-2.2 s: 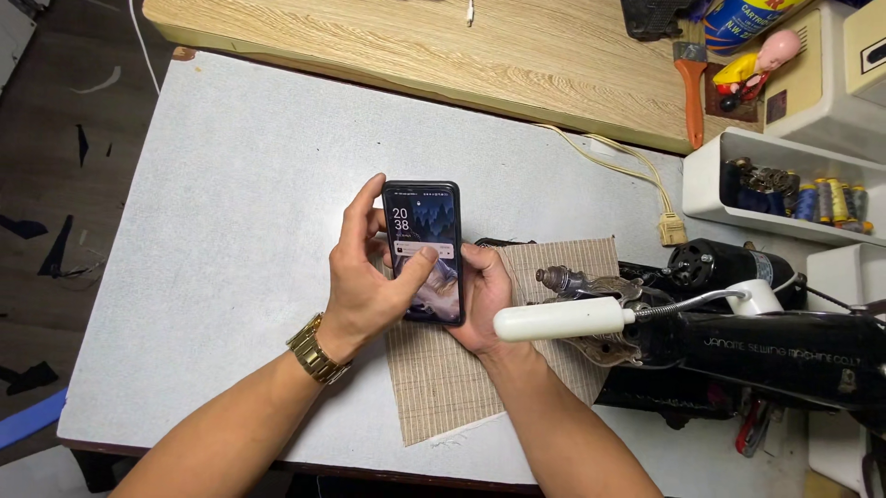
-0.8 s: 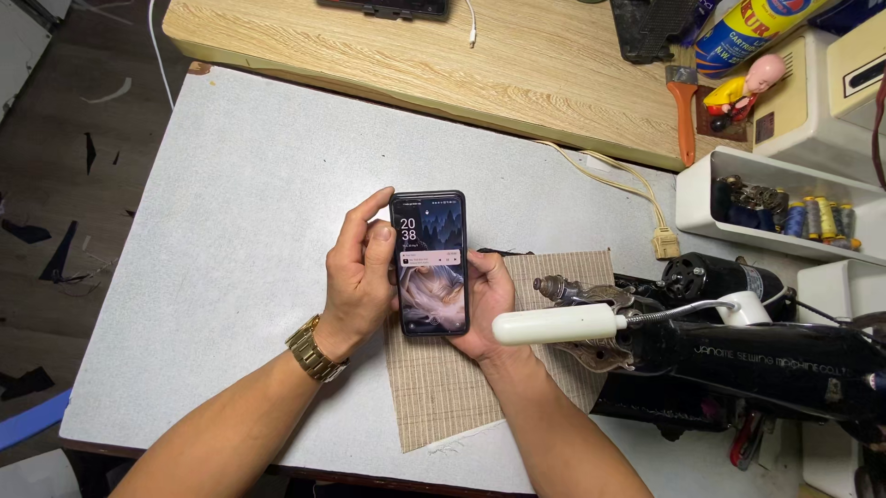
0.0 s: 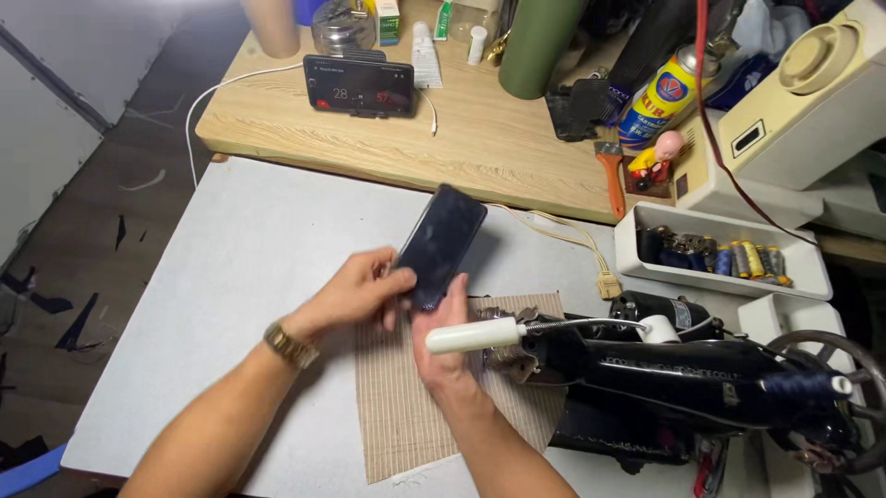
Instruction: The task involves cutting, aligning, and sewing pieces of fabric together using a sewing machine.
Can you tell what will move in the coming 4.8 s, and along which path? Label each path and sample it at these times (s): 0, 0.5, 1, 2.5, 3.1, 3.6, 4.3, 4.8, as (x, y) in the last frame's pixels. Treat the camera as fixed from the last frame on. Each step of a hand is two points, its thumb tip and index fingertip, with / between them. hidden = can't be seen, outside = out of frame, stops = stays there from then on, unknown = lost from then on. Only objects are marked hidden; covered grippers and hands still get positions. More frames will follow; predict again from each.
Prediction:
black smartphone: (440, 246) (500, 176) (500, 176) (500, 176) hidden hidden hidden hidden
beige striped fabric piece with zigzag stitching: (422, 387) (422, 387) (457, 377) (451, 371) (446, 369) (442, 369) (435, 371) (431, 363)
left hand: (417, 271)/(408, 280) (441, 200)/(437, 178) (439, 399)/(452, 393) (477, 408)/(499, 378) (470, 412)/(492, 383) (465, 412)/(487, 383) (460, 413)/(481, 384) (455, 411)/(478, 382)

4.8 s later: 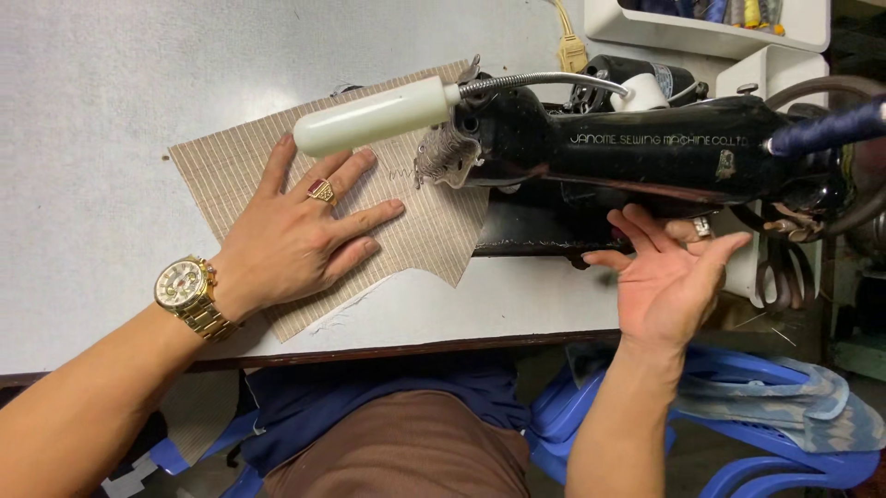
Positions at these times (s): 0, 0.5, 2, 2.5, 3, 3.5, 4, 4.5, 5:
beige striped fabric piece with zigzag stitching: (339, 194) (327, 199) (299, 205) (291, 208) (283, 205) (276, 211) (269, 215) (290, 228) (292, 232)
left hand: (376, 246)/(400, 208) (364, 249)/(387, 209) (334, 258)/(359, 216) (326, 257)/(350, 215) (320, 257)/(341, 212) (314, 256)/(334, 213) (310, 263)/(329, 219) (311, 272)/(330, 230) (310, 276)/(328, 236)
right hand: (736, 239)/(664, 234) (721, 240)/(656, 238) (688, 229)/(640, 224) (729, 234)/(662, 233) (732, 237)/(664, 232) (697, 231)/(649, 236) (677, 229)/(638, 234) (691, 230)/(639, 231) (733, 237)/(663, 234)

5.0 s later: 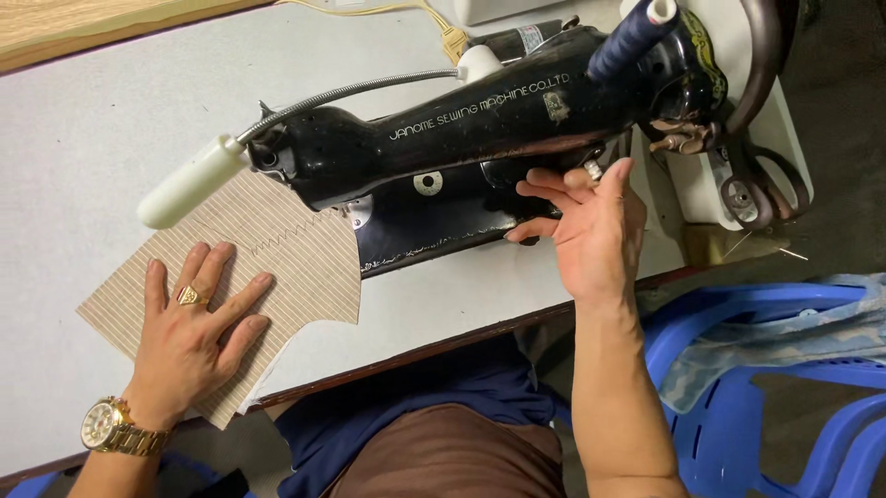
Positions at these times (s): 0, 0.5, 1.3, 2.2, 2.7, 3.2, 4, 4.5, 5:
beige striped fabric piece with zigzag stitching: (235, 284) (234, 290) (229, 293) (226, 299) (231, 284) (271, 258) (173, 374) stops
large tailor's scissors: (750, 169) (750, 169) (750, 169) (750, 169) (750, 169) (792, 140) (369, 399) (343, 397) (337, 387)
left hand: (262, 317)/(270, 278) (273, 328)/(272, 283) (273, 323)/(266, 279) (269, 324)/(249, 284) (268, 321)/(247, 289) (359, 294)/(344, 240) (283, 404)/(267, 344) (287, 397)/(262, 340) (284, 407)/(262, 343)
right hand: (625, 164)/(562, 184) (590, 172)/(552, 194) (597, 171)/(548, 189) (526, 190)/(472, 222) (491, 199)/(471, 189) (803, 186)/(814, 116) (398, 449)/(434, 454) (342, 442)/(384, 441) (346, 437)/(387, 441)

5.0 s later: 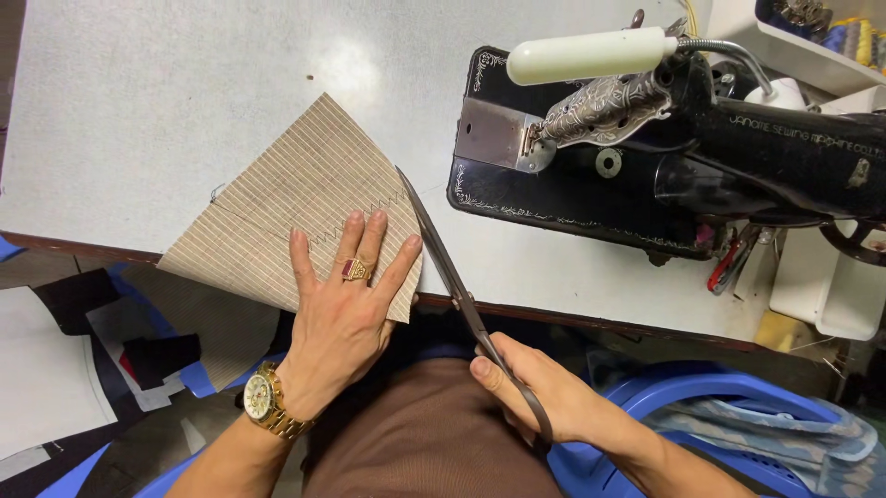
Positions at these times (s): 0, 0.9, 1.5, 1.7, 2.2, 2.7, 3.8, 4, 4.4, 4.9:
beige striped fabric piece with zigzag stitching: (305, 221) (298, 222) (294, 210) (298, 216) (294, 214) (294, 214) (349, 186) stops
large tailor's scissors: (471, 315) (474, 302) (476, 319) (494, 301) (463, 269) (461, 277) (456, 310) (430, 321) stops
left hand: (385, 309)/(416, 240) (394, 309)/(413, 246) (376, 198)/(363, 173) (415, 271)/(371, 171) (397, 262)/(381, 185) (397, 262)/(380, 186) (320, 211)/(306, 159) (312, 195)/(299, 157) (310, 196)/(299, 159) (259, 170)/(229, 158)
right hand: (471, 365)/(495, 384) (474, 350)/(501, 369) (486, 372)/(513, 390) (515, 351)/(533, 378) (485, 322)/(503, 346) (464, 330)/(495, 339) (498, 337)/(462, 369) (480, 332)/(443, 384) (477, 323)/(441, 373) (480, 341)/(448, 376)

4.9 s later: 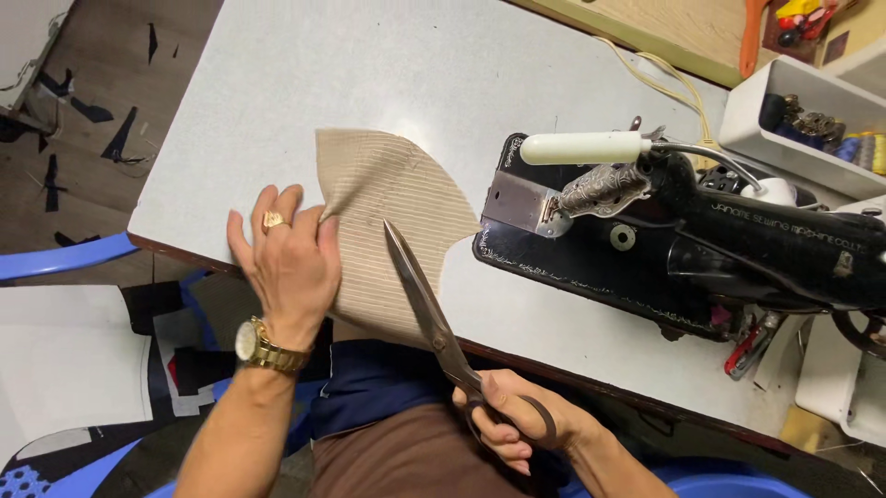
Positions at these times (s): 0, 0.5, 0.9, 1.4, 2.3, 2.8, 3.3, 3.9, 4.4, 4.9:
beige striped fabric piece with zigzag stitching: (390, 228) (393, 163) (398, 172) (389, 172) (399, 178) (403, 190) (414, 177) (359, 193) (345, 186) (343, 180)
large tailor's scissors: (447, 349) (533, 373) (445, 337) (441, 333) (597, 337) outside outside (502, 319) (458, 282) (459, 280)
left hand: (327, 208)/(306, 197) (302, 191)/(334, 183) (370, 230)/(366, 183) (362, 231)/(361, 196) (102, 123)/(94, 136) (334, 273)/(346, 203) (479, 256)/(475, 199) (451, 252)/(442, 210) (446, 250)/(437, 203) (442, 247)/(436, 200)
right hand: (487, 377)/(455, 411) (590, 429)/(534, 441) (485, 349)/(443, 392) (480, 346)/(441, 388) (583, 418)/(567, 368) outside (839, 445)/(877, 397) (513, 360)/(524, 394) (444, 318)/(458, 350) (448, 319)/(464, 348)

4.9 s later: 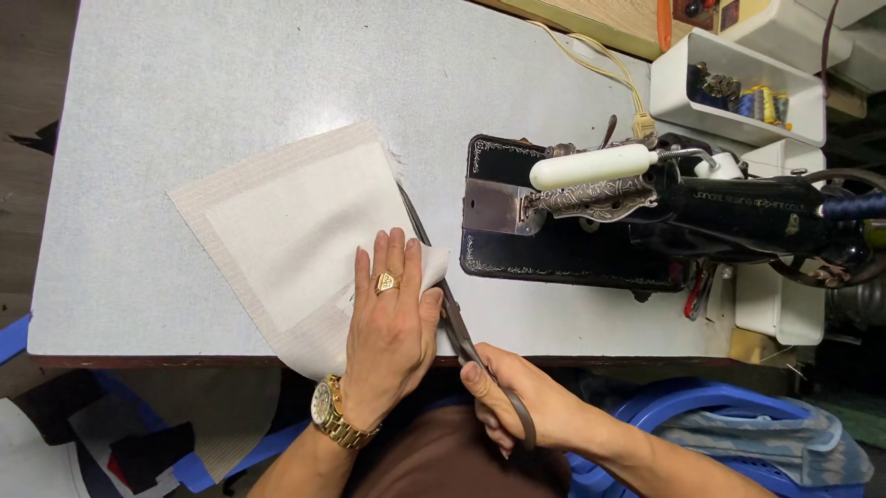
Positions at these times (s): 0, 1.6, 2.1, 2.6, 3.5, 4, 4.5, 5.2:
beige striped fabric piece with zigzag stitching: (307, 246) (262, 272) (10, 409) outside (302, 473) (277, 472) (286, 483) (232, 495)
large tailor's scissors: (457, 321) (877, 341) hidden hidden hidden hidden hidden hidden
beige striped fabric piece: (221, 412) (221, 412) (221, 412) (221, 412) (221, 412) (179, 393) (150, 414) (177, 471)
left hand: (434, 292)/(415, 243) (190, 204)/(97, 152) outside outside (245, 398)/(236, 402) (250, 394)/(236, 387) (148, 439)/(156, 435) outside/(119, 493)
right hand: (462, 370)/(478, 388) (846, 361)/(800, 367) unknown

